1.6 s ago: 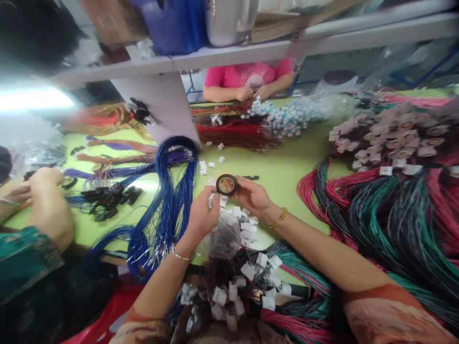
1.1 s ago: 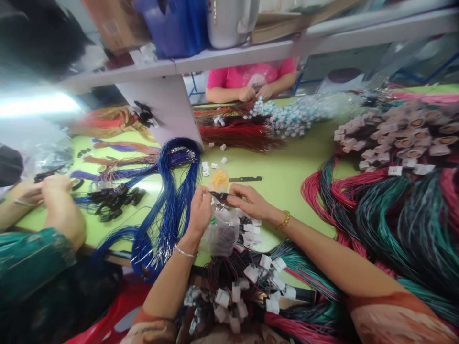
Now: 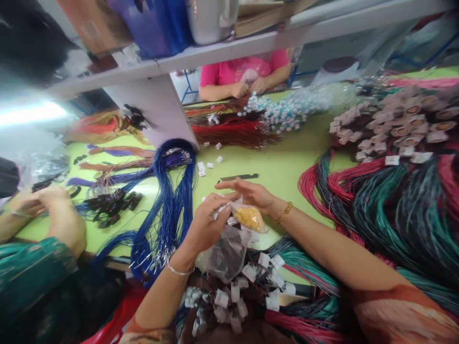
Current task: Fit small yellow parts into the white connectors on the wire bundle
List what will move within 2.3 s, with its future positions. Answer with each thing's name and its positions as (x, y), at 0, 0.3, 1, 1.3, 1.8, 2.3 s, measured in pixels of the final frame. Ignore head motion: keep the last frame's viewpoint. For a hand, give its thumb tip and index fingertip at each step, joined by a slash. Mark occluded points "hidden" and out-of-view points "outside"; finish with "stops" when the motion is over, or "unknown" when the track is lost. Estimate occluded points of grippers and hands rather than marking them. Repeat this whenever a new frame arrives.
black tape roll: (223, 196) (224, 195) (214, 199) (221, 191) (232, 188) (227, 199)
clear plastic bag of yellow parts: (231, 239) (240, 238) (216, 226) (225, 229) (229, 239) (226, 219)
left hand: (231, 208)/(234, 210) (234, 215)/(229, 221) (207, 196)/(201, 189) (227, 214)/(222, 209) (230, 210)/(228, 206) (221, 193)/(218, 187)
right hand: (230, 186)/(218, 189) (227, 195)/(227, 183) (222, 210)/(225, 199) (237, 191)/(224, 185) (235, 201)/(230, 185) (226, 196)/(230, 198)

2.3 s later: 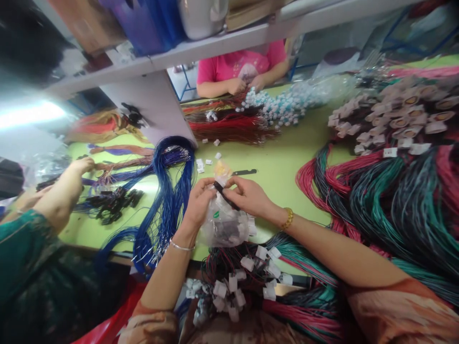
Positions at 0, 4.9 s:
black tape roll: (224, 194) (274, 182)
right hand: (224, 192)/(227, 193) outside

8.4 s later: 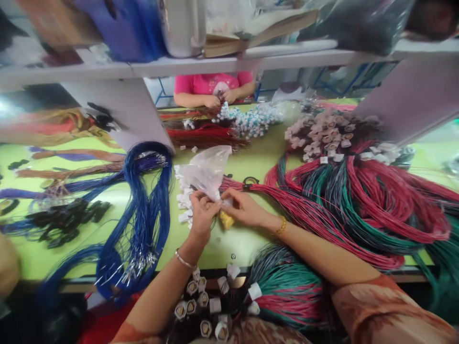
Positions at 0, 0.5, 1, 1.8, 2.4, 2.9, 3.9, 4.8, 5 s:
clear plastic bag of yellow parts: (212, 179) (189, 188) (208, 222) (237, 246) (235, 245) (233, 251) (230, 252) (221, 264) (223, 267)
dark flat knife blade: hidden hidden (238, 167) (239, 168) (233, 218) (236, 226) (234, 205) (239, 202) (239, 202)
left hand: (220, 201)/(203, 193) (212, 199)/(204, 195) (207, 199)/(208, 202) (233, 227)/(228, 211) (237, 230)/(227, 209) (238, 241)/(227, 212) (218, 237)/(221, 223) (226, 222)/(223, 222) (229, 219)/(222, 219)
right hand: (222, 210)/(221, 204) (232, 180)/(228, 180) (246, 171)/(247, 173) (242, 172)/(241, 173) (240, 226)/(239, 224) (245, 233)/(243, 232) (219, 213)/(224, 208) (225, 210)/(235, 216) (227, 208)/(235, 213)

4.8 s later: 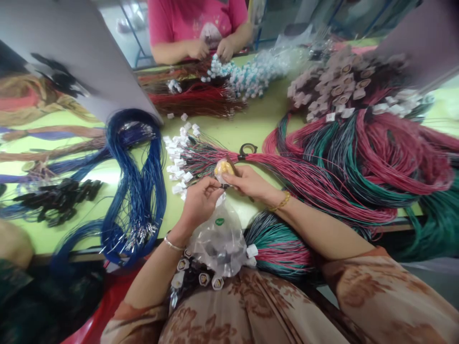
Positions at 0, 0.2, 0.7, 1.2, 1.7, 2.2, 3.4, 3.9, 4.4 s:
clear plastic bag of yellow parts: (219, 229) (220, 231) (226, 219) (233, 208) (250, 200) (212, 234) (218, 156) (223, 135) (226, 117)
dark flat knife blade: (232, 167) (233, 167) (235, 171) (232, 162) (238, 155) (280, 123) (244, 130) (249, 90) hidden
left hand: (221, 190)/(218, 190) (223, 187)/(217, 188) (217, 175)/(206, 168) (215, 175)/(213, 176) (219, 179)/(214, 175) (190, 177)/(189, 181) (208, 149)/(201, 148) (194, 100)/(193, 113) (222, 120)/(219, 129)
right hand: (219, 177)/(230, 183) (220, 174)/(230, 181) (217, 181)/(235, 183) (217, 172)/(230, 176) (222, 166)/(234, 169) (251, 135)/(262, 144) (230, 140)/(239, 144) (233, 100)/(238, 98) (246, 104)/(251, 105)

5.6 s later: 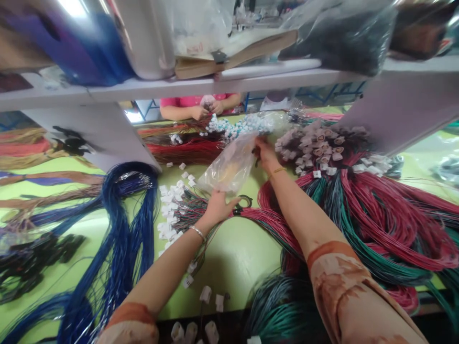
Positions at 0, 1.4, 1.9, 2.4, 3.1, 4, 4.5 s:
clear plastic bag of yellow parts: (231, 165) (232, 179) (243, 168) stops
red and dark wire bundle with white connectors: (238, 211) (238, 211) (235, 230) (242, 225) (237, 228) (235, 226) (241, 234)
left hand: (240, 199)/(234, 189) (226, 330)/(229, 314) unknown
right hand: (251, 137)/(255, 144) (248, 161)/(252, 153) (208, 274)/(193, 271) (192, 263)/(195, 263) (226, 216)/(222, 216) (209, 221)/(213, 218) (201, 244)/(204, 241)

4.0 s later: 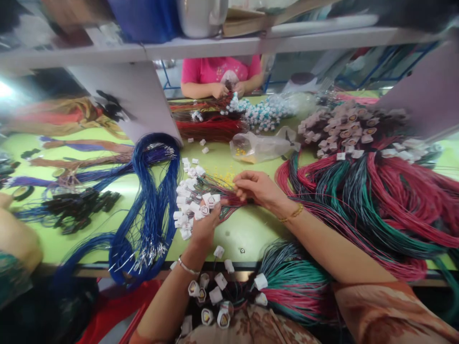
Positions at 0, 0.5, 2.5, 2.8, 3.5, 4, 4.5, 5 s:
left hand: (221, 202)/(222, 202) (225, 208)/(220, 203) (226, 209)/(223, 200) unknown
right hand: (234, 183)/(235, 183) (226, 199)/(227, 199) (235, 186)/(238, 186) (228, 201)/(228, 200) (232, 203)/(227, 207) (231, 211)/(222, 209) (222, 215)/(212, 202) (253, 277)/(244, 271)

